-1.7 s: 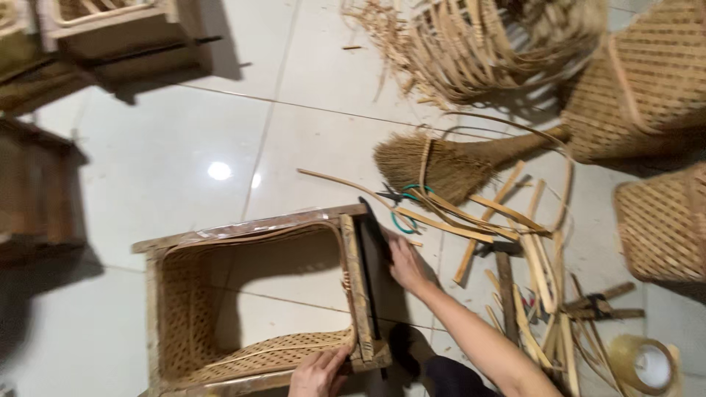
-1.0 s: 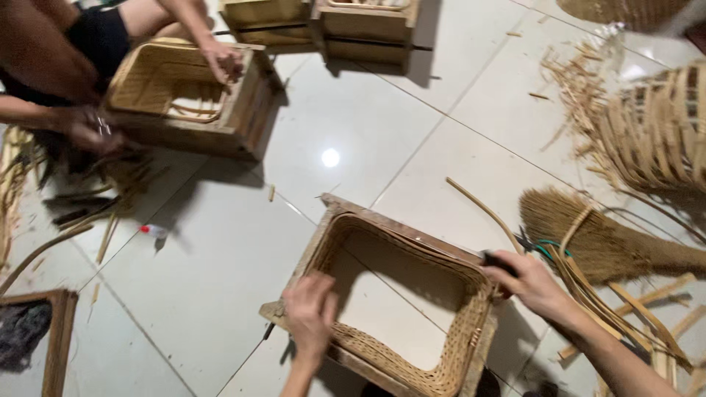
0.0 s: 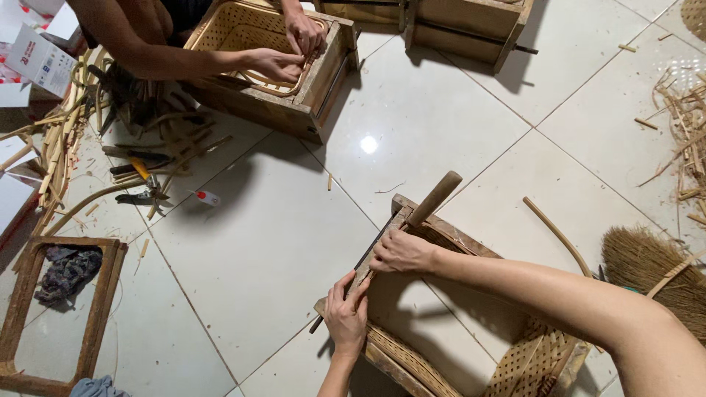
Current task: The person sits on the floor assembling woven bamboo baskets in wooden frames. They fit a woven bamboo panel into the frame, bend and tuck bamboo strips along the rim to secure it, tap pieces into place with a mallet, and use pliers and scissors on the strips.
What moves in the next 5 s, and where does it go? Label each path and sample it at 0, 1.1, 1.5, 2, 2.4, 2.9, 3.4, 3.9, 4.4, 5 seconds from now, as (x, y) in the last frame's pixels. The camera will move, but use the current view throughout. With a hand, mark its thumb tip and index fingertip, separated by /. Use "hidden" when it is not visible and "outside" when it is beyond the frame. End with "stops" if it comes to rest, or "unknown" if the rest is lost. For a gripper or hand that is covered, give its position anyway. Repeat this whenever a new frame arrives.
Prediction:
wooden frame with woven basket: (452, 320) (454, 323) (460, 319) (457, 322) (459, 321) (462, 318) (434, 324) (430, 289) (451, 313) (484, 304)
wooden-handled knife: (415, 218) (378, 208) (422, 193) (392, 197) (489, 188) outside hidden hidden hidden hidden
long thin bamboo rim strip: outside outside outside outside outside outside outside outside outside (542, 239)
left hand: (365, 298)/(366, 279) (361, 294)/(360, 282) (360, 296)/(362, 281) (360, 296)/(362, 283) (361, 293)/(361, 280) (347, 298)/(343, 280) (365, 375)/(376, 350) (392, 364)/(391, 330) outside/(428, 373) (428, 380)/(428, 353)
right hand: (383, 259)/(378, 253) (372, 249)/(374, 244) (403, 221)/(391, 226) (386, 237)/(395, 231) (434, 214)/(425, 206) (594, 364)/(599, 360) (509, 393)/(491, 382) (543, 345)/(534, 345) (702, 378)/(703, 373) outside/(477, 370)

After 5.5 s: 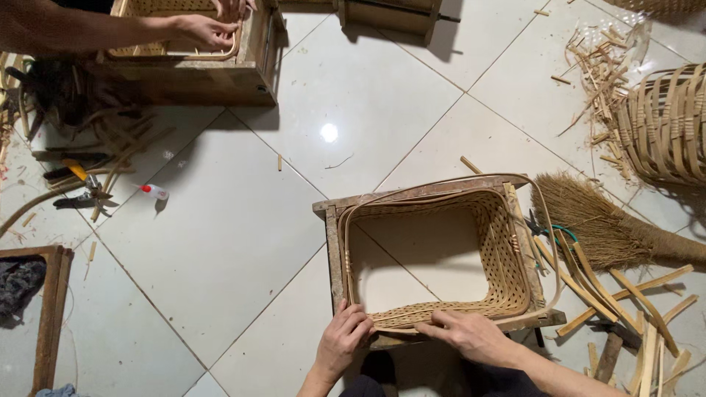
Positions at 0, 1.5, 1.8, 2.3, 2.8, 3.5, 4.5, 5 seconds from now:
wooden frame with woven basket: (432, 259) (425, 271) (423, 268) (420, 268) (414, 263) (418, 261) (412, 279) (417, 289)
long thin bamboo rim strip: (447, 180) (418, 163) (417, 174) (419, 186) (422, 191) (426, 196) (422, 212) (409, 229)
left hand: (373, 329)/(368, 322) (380, 365)/(361, 343) (378, 366)/(365, 343) (381, 361)/(366, 337) (382, 358)/(364, 335) (384, 355)/(368, 329) (381, 384)/(364, 359) (378, 392)/(358, 366)
right hand: (449, 338)/(418, 322) (497, 197)/(502, 201) (510, 220)/(509, 219) (511, 289)/(529, 269) (529, 330)/(515, 312) (515, 322)/(512, 308) (490, 269)/(467, 247) (419, 230)/(408, 224)

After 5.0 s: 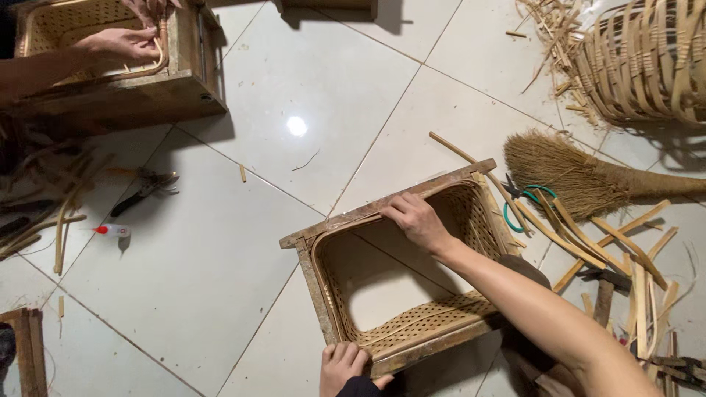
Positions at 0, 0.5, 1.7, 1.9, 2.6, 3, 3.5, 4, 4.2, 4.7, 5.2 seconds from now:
long thin bamboo rim strip: (386, 214) (387, 244) (400, 214) (401, 212) (404, 238) (403, 232) (410, 226) (402, 237) (399, 240) stops
left hand: (387, 378)/(363, 358) (317, 264)/(301, 269) (398, 228)/(403, 213) (399, 225)/(405, 212) (406, 243)/(407, 240) (409, 237)/(407, 236) (406, 233)/(404, 228) (401, 242)/(397, 240) (400, 247)/(395, 245) (402, 246)/(393, 210) (414, 235)/(380, 202)
right hand: (397, 212)/(385, 207) (407, 242)/(401, 239) (509, 243)/(509, 229) (512, 238)/(508, 226) (497, 234)/(497, 227) (494, 231)/(498, 227) (556, 297)/(530, 277) (473, 214)/(474, 189) (472, 209)/(467, 187) (461, 226)/(457, 212) (410, 364)/(417, 349)

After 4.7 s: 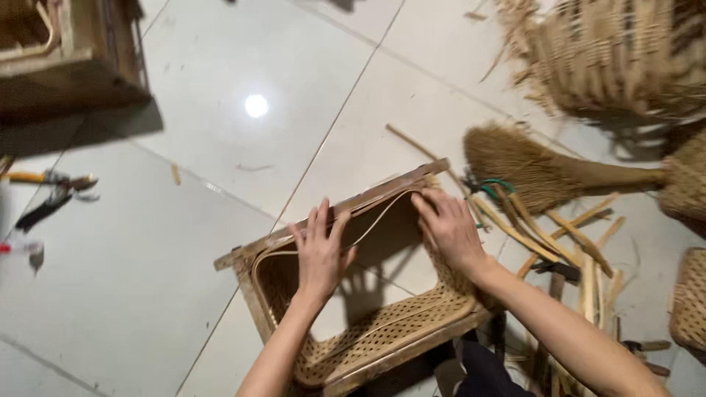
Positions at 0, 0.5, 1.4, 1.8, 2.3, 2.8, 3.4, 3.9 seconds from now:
wooden frame with woven basket: (359, 281) (368, 278) (356, 275) (357, 273) (356, 274) (353, 283) (366, 275) (371, 273)
long thin bamboo rim strip: (347, 247) (334, 235) (344, 225) (346, 219) (344, 217) (339, 234) (333, 227) (320, 229)
left hand: (357, 247)/(346, 209) (369, 234)/(332, 201) (366, 230)/(333, 206) (364, 229)/(335, 214) (364, 224)/(336, 207) (402, 330)/(400, 318) (405, 362)/(394, 317) (404, 360)/(402, 324)
right hand: (417, 225)/(412, 210) (366, 367)/(374, 349) (355, 356)/(364, 338) (354, 357)/(364, 340) (358, 355)/(367, 342) (466, 292)/(471, 288) (273, 325)/(290, 310) (268, 322)/(285, 315)

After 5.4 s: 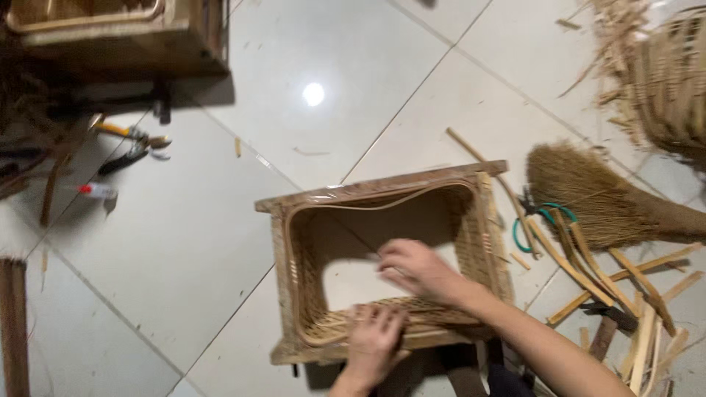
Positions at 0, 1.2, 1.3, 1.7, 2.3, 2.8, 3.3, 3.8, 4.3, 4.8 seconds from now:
wooden frame with woven basket: (388, 265) (343, 256) (359, 273) (374, 278) (375, 290) (366, 274) (371, 284) stops
wooden-handled knife: hidden hidden hidden hidden hidden hidden outside (463, 392) (490, 395) outside
long thin bamboo rim strip: (378, 207) (417, 262) (417, 262) (417, 262) (417, 262) (417, 262) (413, 250) (406, 250) stops
curved bamboo stick: (502, 182) (557, 208) (598, 211) outside (625, 270) (649, 289) stops
left hand: (405, 354)/(401, 311) (424, 362)/(398, 331) (432, 376)/(410, 350) (455, 335)/(445, 321) (474, 352)/(472, 295) (461, 273)/(457, 260) (488, 284)/(468, 268) (487, 291)/(467, 273) (483, 290)/(466, 275) (472, 327)/(469, 267)
right hand: (388, 277)/(386, 269) (578, 226)/(581, 228) (646, 215)/(642, 225) (670, 202)/(660, 179) (533, 275)/(534, 268) (515, 331)/(520, 323) (530, 372)/(536, 356) (474, 325)/(482, 313) (476, 326)/(472, 326) (461, 360)/(468, 359)

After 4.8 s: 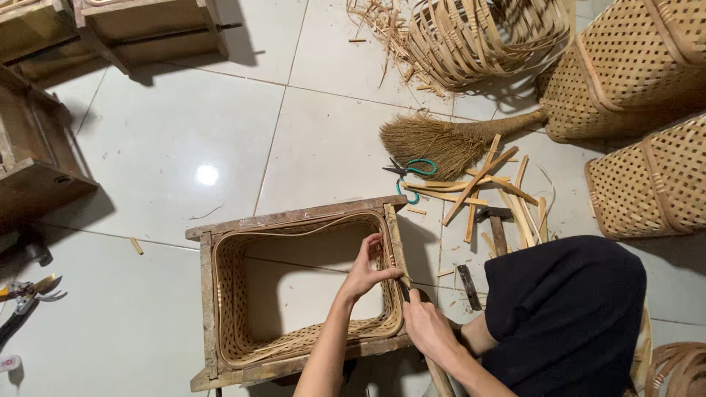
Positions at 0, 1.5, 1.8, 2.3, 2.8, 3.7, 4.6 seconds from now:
wooden frame with woven basket: (309, 289) (307, 296) (310, 288) (306, 285) (306, 285) (306, 285) (322, 274)
curved bamboo stick: (474, 182) (474, 182) (474, 182) (353, 128) (351, 273) (336, 300) (296, 325)
left hand: (400, 274)/(379, 233) (399, 302)/(375, 264) (406, 310)/(380, 264) (396, 256)/(387, 240) (245, 270)/(245, 265) (251, 261)/(253, 272) (245, 320)/(234, 327)
right hand: (408, 304)/(414, 301) (456, 277)/(453, 272) (431, 214)/(428, 205) (346, 134)/(343, 126) (222, 240)/(231, 230) (254, 280)/(270, 292) (293, 336)/(295, 337)

